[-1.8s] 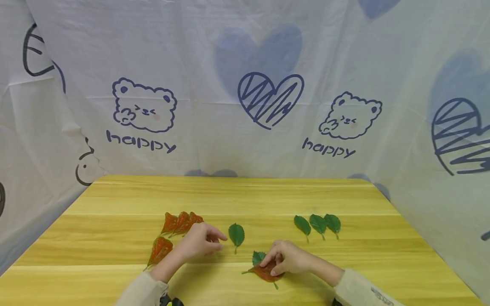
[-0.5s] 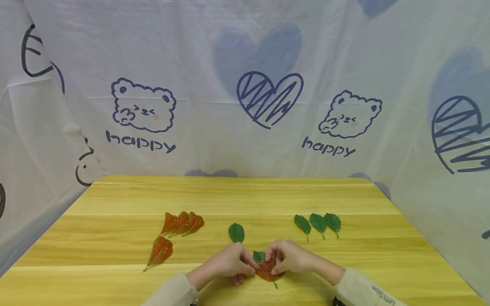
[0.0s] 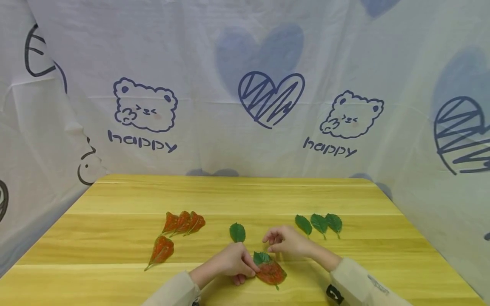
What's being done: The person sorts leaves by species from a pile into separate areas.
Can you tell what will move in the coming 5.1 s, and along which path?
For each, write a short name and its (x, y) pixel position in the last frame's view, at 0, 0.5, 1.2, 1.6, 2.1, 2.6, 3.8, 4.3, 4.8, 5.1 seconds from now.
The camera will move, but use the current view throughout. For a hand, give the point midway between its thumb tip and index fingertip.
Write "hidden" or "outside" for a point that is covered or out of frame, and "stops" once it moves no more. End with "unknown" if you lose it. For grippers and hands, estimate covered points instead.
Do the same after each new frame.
small green leaf: (237, 233) (237, 233) (237, 233) (241, 233) (246, 234) (252, 228) (294, 238) (307, 249) (315, 256) (315, 256)
right hand: (263, 242) (252, 228) (237, 228) (239, 232) (243, 231) (250, 224) (292, 233) (305, 245) (312, 254) (312, 255)

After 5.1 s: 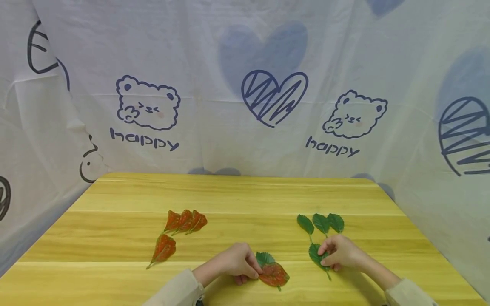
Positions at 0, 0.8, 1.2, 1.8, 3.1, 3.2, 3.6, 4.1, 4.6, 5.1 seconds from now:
red leaf: (273, 275) (273, 274) (273, 275) (273, 276) (271, 277) (271, 277) (272, 278) (268, 274) (243, 257) (210, 247)
left hand: (257, 270) (257, 270) (257, 270) (257, 270) (259, 264) (260, 264) (260, 267) (257, 270) (235, 260) (206, 249)
right hand: (314, 255) (298, 238) (279, 240) (267, 249) (268, 253) stops

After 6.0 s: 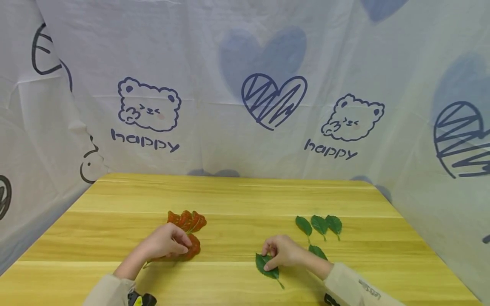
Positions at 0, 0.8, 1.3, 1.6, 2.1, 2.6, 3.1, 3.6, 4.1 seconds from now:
broad serrated green leaf: (267, 266) (268, 266) (271, 263) (274, 258) (286, 253) (300, 251) (316, 249) (332, 248) (334, 254)
right hand: (262, 258) (262, 257) (264, 255) (267, 250) (279, 243) (292, 241) (307, 239) (323, 240) (327, 245)

